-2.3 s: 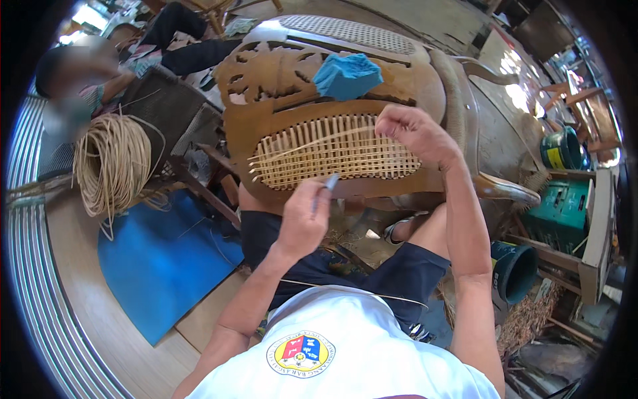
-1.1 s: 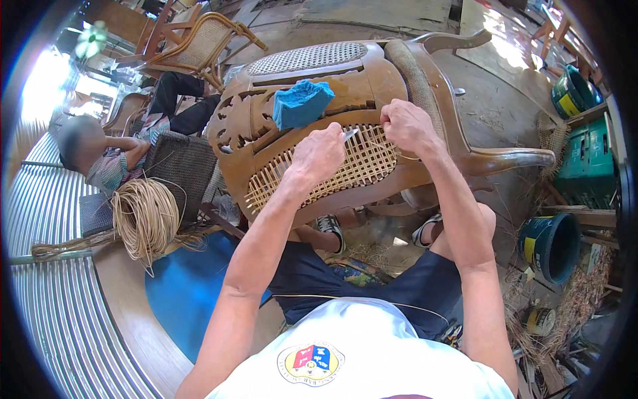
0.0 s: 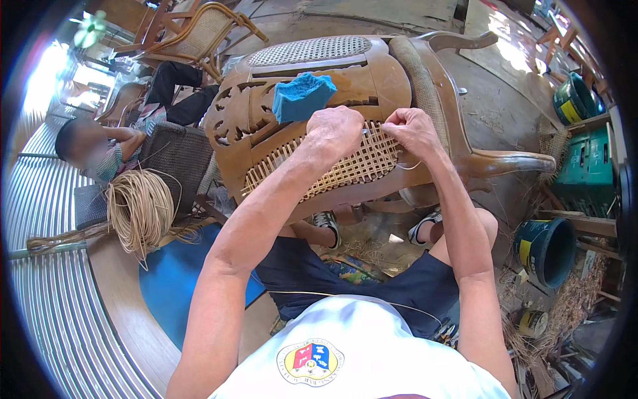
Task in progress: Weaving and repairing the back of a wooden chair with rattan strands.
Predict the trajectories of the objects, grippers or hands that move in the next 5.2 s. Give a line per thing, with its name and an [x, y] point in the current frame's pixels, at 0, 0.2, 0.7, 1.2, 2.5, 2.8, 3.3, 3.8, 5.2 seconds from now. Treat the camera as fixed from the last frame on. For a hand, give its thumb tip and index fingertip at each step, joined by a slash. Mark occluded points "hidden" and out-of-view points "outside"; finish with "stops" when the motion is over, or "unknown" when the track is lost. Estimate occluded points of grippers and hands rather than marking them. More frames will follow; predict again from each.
small silver metal weaving tool: [364, 130] [362, 130] [359, 132] [354, 133] [359, 133] [318, 152] [339, 135] [350, 133] [349, 136]
thin loose rattan strand: [379, 123] [380, 123] [374, 127] [371, 129] [368, 129] [344, 141] [358, 117] [364, 124] [361, 129]
left hand: [355, 132]/[352, 133] [357, 136]/[352, 131] [359, 132]/[346, 135] [349, 134]/[345, 132] [358, 133]/[346, 138] [317, 152]/[302, 159] [333, 135]/[328, 135] [342, 136]/[346, 133] [347, 136]/[340, 139]
right hand: [386, 127]/[389, 128] [387, 127]/[390, 128] [382, 126]/[384, 124] [382, 129]/[384, 126] [379, 130]/[381, 127] [359, 123]/[360, 106] [372, 121]/[370, 118] [371, 125]/[373, 121] [370, 126]/[372, 126]

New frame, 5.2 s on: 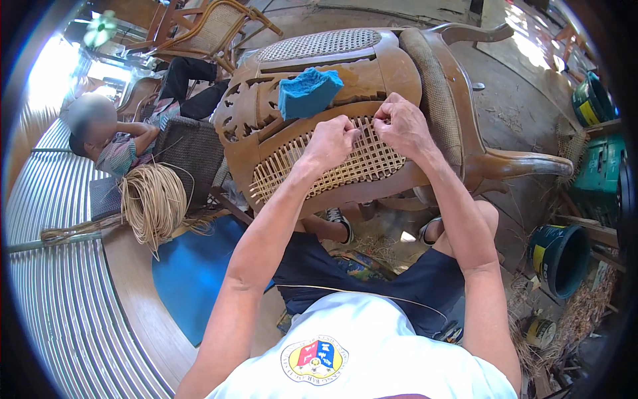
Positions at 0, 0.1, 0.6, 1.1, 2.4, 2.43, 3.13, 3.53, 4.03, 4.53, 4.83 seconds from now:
small silver metal weaving tool: [357, 132] [356, 131] [349, 133] [327, 111] [351, 134] [352, 135] [296, 154] [323, 128] [344, 134] stops
thin loose rattan strand: [369, 125] [366, 125] [363, 131] [337, 115] [365, 128] [365, 128] [328, 143] [338, 113] [357, 129] [361, 129] [363, 129]
left hand: [354, 132]/[348, 135] [354, 130]/[348, 135] [344, 134]/[334, 140] [324, 117]/[313, 127] [349, 136]/[342, 137] [349, 136]/[342, 137] [296, 154]/[285, 164] [320, 128]/[312, 133] [335, 138]/[336, 136] [334, 138]/[341, 132] [339, 140]/[339, 136]
right hand: [378, 122]/[380, 122] [375, 124]/[377, 123] [375, 130]/[376, 126] [346, 120]/[344, 117] [375, 120]/[381, 121] [376, 121]/[381, 122] [366, 124]/[362, 119] [353, 120]/[351, 115] [368, 126]/[370, 124] stops

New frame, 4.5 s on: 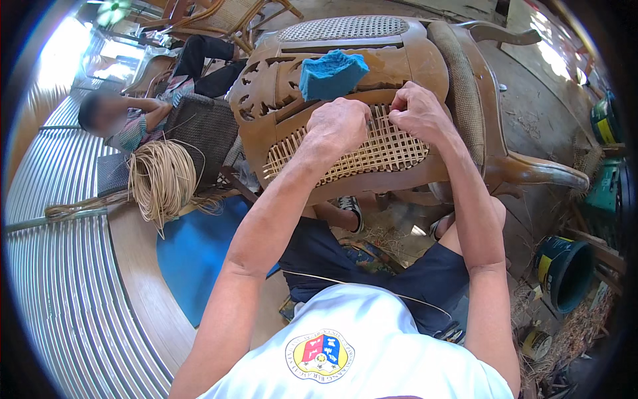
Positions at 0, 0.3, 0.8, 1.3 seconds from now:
left hand: [356, 123]/[363, 119] [361, 126]/[361, 122] [364, 124]/[356, 131] [370, 124]/[363, 130]

